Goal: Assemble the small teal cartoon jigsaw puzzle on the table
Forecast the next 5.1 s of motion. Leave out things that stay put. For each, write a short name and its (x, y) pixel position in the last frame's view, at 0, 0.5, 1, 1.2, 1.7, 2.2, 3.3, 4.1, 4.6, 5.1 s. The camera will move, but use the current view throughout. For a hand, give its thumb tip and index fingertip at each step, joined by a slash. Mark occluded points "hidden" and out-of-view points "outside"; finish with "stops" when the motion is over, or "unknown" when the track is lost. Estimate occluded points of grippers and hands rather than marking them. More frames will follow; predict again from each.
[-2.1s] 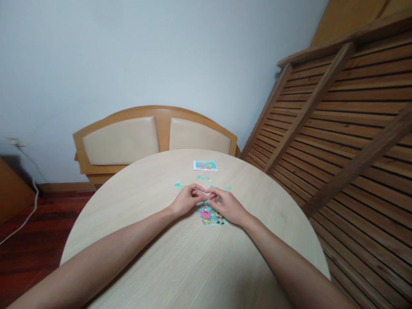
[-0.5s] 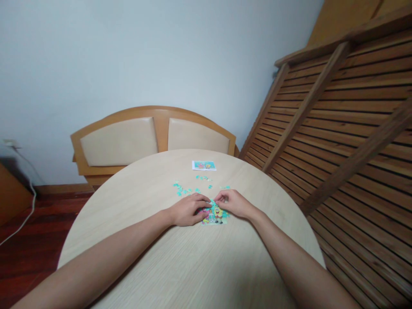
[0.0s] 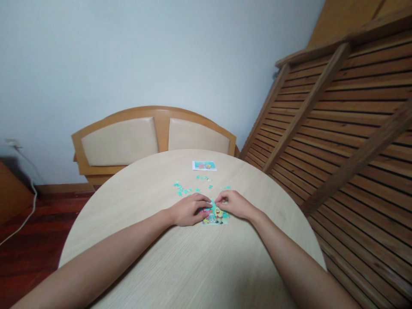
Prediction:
left hand: (208, 215)/(215, 209) (209, 215)/(214, 210) (187, 190)/(186, 182) (189, 192)/(187, 186) (193, 194)/(195, 189) (196, 197)/(196, 190) (201, 207)/(202, 194) (203, 210)/(203, 195) stops
right hand: (217, 205)/(215, 205) (216, 205)/(215, 207) (226, 195)/(222, 189) (226, 195)/(223, 187) (227, 195)/(221, 190) (213, 195)/(208, 188) (220, 197)/(220, 198) (224, 200)/(222, 199) stops

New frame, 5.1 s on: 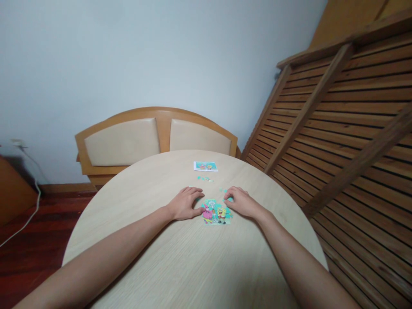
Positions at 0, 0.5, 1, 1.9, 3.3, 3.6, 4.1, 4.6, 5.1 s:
small teal puzzle piece: (225, 200) (223, 201) (208, 199) (206, 207) (205, 209) (203, 211) (203, 211) (203, 211) hidden
small teal puzzle piece: hidden hidden hidden hidden hidden hidden (196, 198) (196, 197) (208, 200)
left hand: (205, 211)/(205, 197) (206, 211)/(205, 197) (208, 200)/(207, 203) (203, 206)/(208, 207) (208, 215)/(207, 213) (202, 201)/(203, 202) (195, 200)/(197, 199) (195, 200)/(195, 201) (208, 201)/(205, 199)
right hand: (226, 201)/(225, 201) (225, 202)/(222, 200) (208, 200)/(207, 200) (210, 210)/(211, 201) (210, 211)/(209, 204) (209, 214)/(208, 206) (208, 217)/(207, 209) (209, 217)/(207, 208) (210, 201)/(209, 203)

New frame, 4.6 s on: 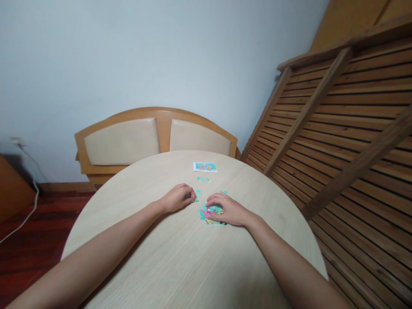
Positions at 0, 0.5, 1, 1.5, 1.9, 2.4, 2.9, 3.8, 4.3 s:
small teal puzzle piece: (194, 197) (207, 201) (218, 199) (224, 201) (222, 203) (221, 202) (221, 204) hidden hidden
left hand: (194, 200)/(194, 201) (207, 201)/(203, 200) (208, 223)/(216, 214) unknown
right hand: (207, 218)/(206, 209) (209, 201)/(208, 203) (218, 199)/(220, 201) (224, 199)/(222, 202) (223, 201)/(221, 205) (223, 203)/(220, 202) (225, 202)/(223, 199) (224, 200)/(221, 198) (222, 201)/(218, 199)

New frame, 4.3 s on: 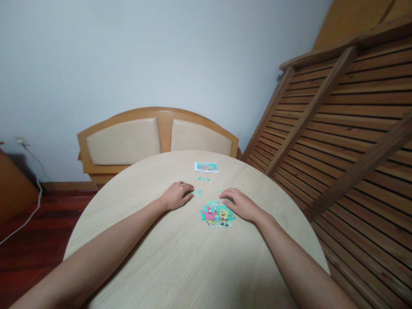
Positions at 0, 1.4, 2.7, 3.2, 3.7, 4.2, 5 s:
small teal puzzle piece: (192, 193) (195, 196) (207, 214) (207, 215) (206, 216) hidden hidden
left hand: (194, 195)/(195, 192) (194, 200)/(196, 195) (209, 215)/(209, 215) (207, 212)/(207, 212) (185, 194)/(188, 189) (181, 195)/(185, 191) (186, 195)/(187, 191)
right hand: (224, 201)/(220, 199) (217, 213)/(213, 201) (219, 205)/(217, 197) (219, 205)/(217, 197) (209, 212)/(207, 210) (205, 219)/(204, 218) (210, 211)/(208, 206)

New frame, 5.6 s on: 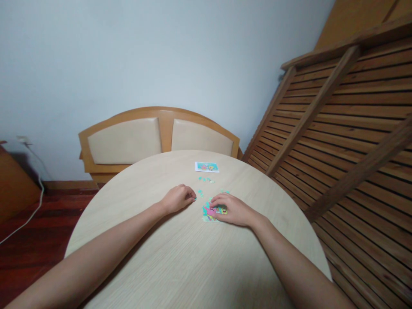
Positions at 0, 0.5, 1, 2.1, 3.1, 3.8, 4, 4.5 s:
small teal puzzle piece: (195, 198) (199, 208) (199, 210) (198, 213) (227, 196) (227, 205) stops
left hand: (194, 199)/(195, 199) (199, 212)/(202, 208) (201, 215)/(204, 209) (195, 217)/(199, 213) (213, 227)/(221, 217) (207, 218)/(214, 212) stops
right hand: (211, 215)/(209, 210) (212, 216)/(209, 210) (212, 216)/(210, 210) (211, 215)/(209, 209) (226, 197)/(225, 195) (225, 203)/(225, 204) stops

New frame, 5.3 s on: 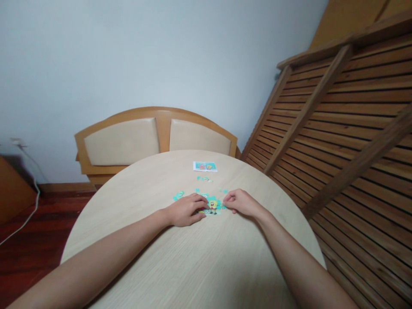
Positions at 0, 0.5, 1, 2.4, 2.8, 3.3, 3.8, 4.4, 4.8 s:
small teal puzzle piece: hidden hidden (225, 191) hidden (220, 197) (220, 199) (220, 201) (220, 201) hidden
right hand: (223, 205)/(224, 206) (226, 207)/(225, 209) (230, 193)/(228, 190) (224, 201)/(217, 192) (221, 198)/(217, 196) (220, 199)/(220, 199) (220, 200)/(220, 200) (222, 199)/(221, 199) (238, 192)/(237, 193)

